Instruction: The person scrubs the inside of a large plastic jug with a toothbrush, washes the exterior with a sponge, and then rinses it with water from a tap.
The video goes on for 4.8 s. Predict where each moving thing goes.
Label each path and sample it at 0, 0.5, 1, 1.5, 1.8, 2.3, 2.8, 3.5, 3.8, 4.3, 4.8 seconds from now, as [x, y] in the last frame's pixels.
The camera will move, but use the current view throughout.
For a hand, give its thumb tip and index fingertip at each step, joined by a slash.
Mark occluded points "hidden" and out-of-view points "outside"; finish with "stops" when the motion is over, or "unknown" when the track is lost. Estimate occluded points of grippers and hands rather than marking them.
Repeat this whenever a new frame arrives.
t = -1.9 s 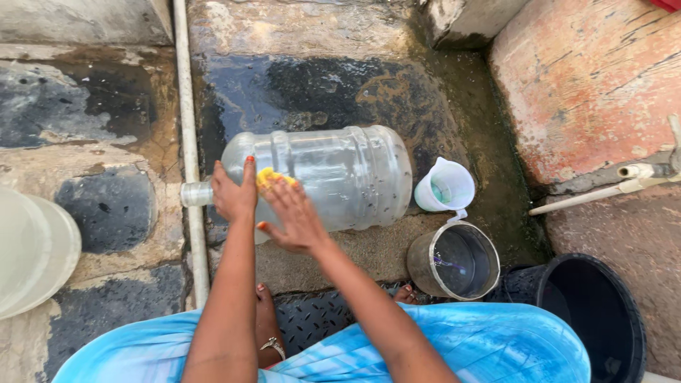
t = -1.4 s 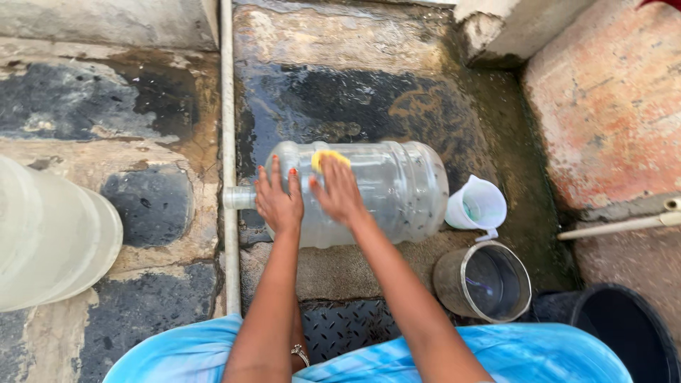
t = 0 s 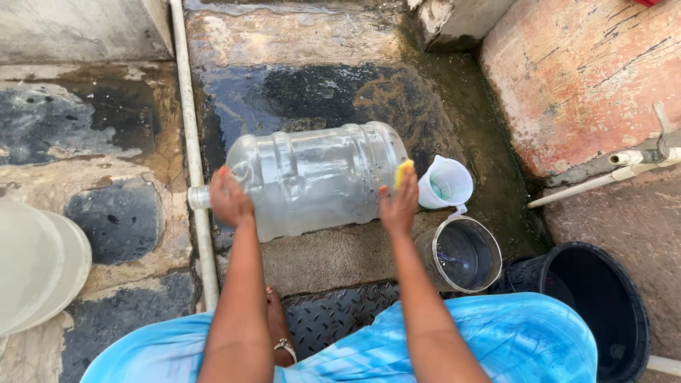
large clear plastic water jug: [311, 179] [312, 193] [314, 192] [316, 187] [309, 183] [311, 196] [314, 194] [313, 194] [316, 192] [311, 191] [306, 188]
yellow sponge: [404, 172] [408, 162] [292, 190] [288, 194] [378, 170] [410, 169] [271, 170] [270, 142] [260, 154] [362, 157] [407, 192]
left hand: [228, 171]/[225, 164] [255, 168]/[218, 164] [253, 162]/[228, 159] [258, 156]/[233, 154] [228, 149]/[213, 145] [260, 181]/[217, 170] [260, 173]/[224, 160] [254, 172]/[226, 160] [254, 166]/[228, 155] [249, 161]/[230, 150] [243, 171]/[217, 163]
right hand: [380, 186]/[405, 169] [386, 157]/[410, 165] [292, 206]/[298, 195] [277, 220]/[289, 190] [351, 190]/[381, 166] [385, 166]/[406, 166] [261, 199]/[273, 166] [266, 151]/[272, 149] [259, 183]/[258, 159] [321, 180]/[360, 157] [381, 192]/[398, 187]

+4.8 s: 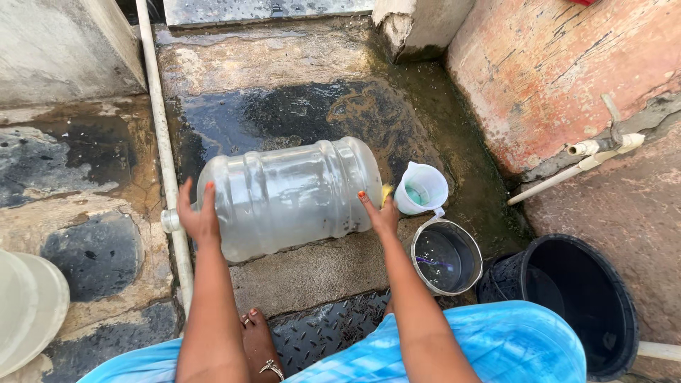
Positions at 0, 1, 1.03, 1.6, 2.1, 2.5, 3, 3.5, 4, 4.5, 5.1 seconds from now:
large clear plastic water jug: [285, 199] [291, 206] [290, 206] [298, 206] [298, 204] [290, 196] [297, 204] [295, 201] [292, 203] [295, 199] [286, 196]
yellow sponge: [386, 195] [322, 171] [328, 168] [265, 162] [267, 213] [386, 192] [341, 164] [328, 158] [242, 164] [331, 174] [264, 208]
left hand: [220, 187]/[196, 181] [240, 189]/[203, 178] [240, 189]/[203, 177] [231, 187]/[213, 177] [225, 184]/[213, 175] [210, 214]/[200, 206] [218, 191]/[200, 196] [220, 191]/[211, 180] [216, 188]/[209, 179] [216, 181]/[209, 175] [205, 176]/[198, 174]
right hand: [360, 196]/[378, 191] [299, 197]/[320, 168] [310, 192]/[330, 165] [251, 171]/[267, 157] [264, 241]/[270, 202] [364, 188]/[374, 184] [313, 187]/[345, 167] [297, 175]/[326, 151] [220, 182]/[237, 161] [310, 202]/[325, 172] [257, 247]/[263, 207]

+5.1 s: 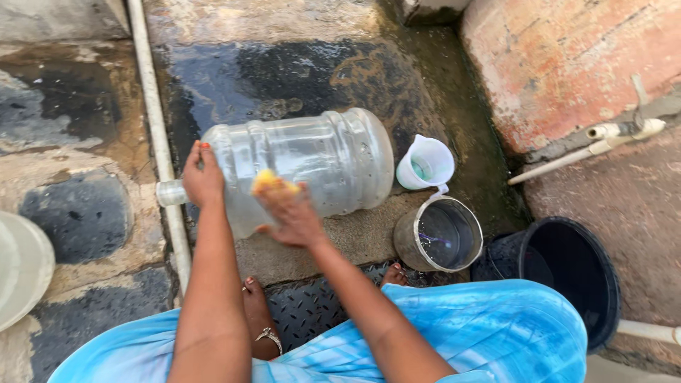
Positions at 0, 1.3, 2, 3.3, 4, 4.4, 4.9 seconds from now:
large clear plastic water jug: [292, 172] [292, 173] [244, 155] [249, 147] [248, 151] [254, 179] [247, 185]
yellow sponge: [270, 184] [252, 173] [357, 168] [347, 172] [356, 218] [375, 234] [375, 234]
left hand: [206, 146]/[198, 143] [227, 157]/[191, 150] [330, 139]/[325, 124] [327, 124]/[323, 117] [328, 138]/[326, 126] [242, 112]/[242, 118] [138, 135]/[118, 152]
right hand: [262, 224]/[269, 183] [239, 220]/[252, 176] [317, 182]/[343, 169] [361, 176]/[333, 173] [348, 196]/[347, 200] [320, 173]/[359, 163] [323, 187]/[357, 174]

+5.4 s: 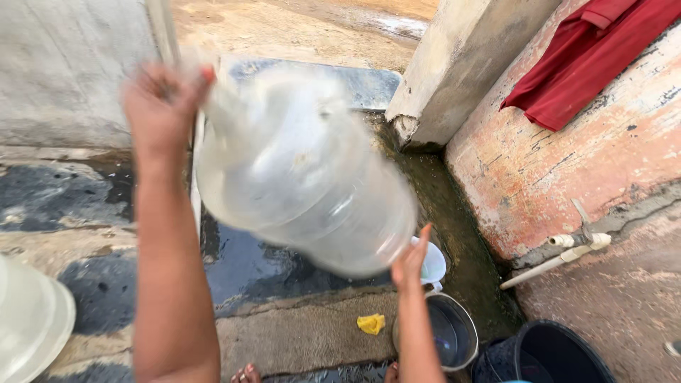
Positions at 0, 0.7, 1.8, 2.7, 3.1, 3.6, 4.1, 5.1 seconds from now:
large clear plastic water jug: [303, 172] [320, 237] [333, 247] [311, 228] [328, 234] [326, 255] [342, 220] [332, 204]
left hand: [202, 85]/[180, 95] [315, 189]/[301, 174] [294, 183]/[283, 175] [284, 254]/[276, 150] [344, 202]/[317, 170] [298, 197]/[288, 174] [292, 200]/[287, 177] [251, 203]/[244, 179]
right hand: [429, 229]/[397, 221] [401, 259]/[377, 247] [415, 263]/[394, 256] [466, 240]/[414, 226] [425, 256]/[392, 248] [403, 268]/[381, 259] [428, 263]/[406, 250] [458, 248]/[438, 231]

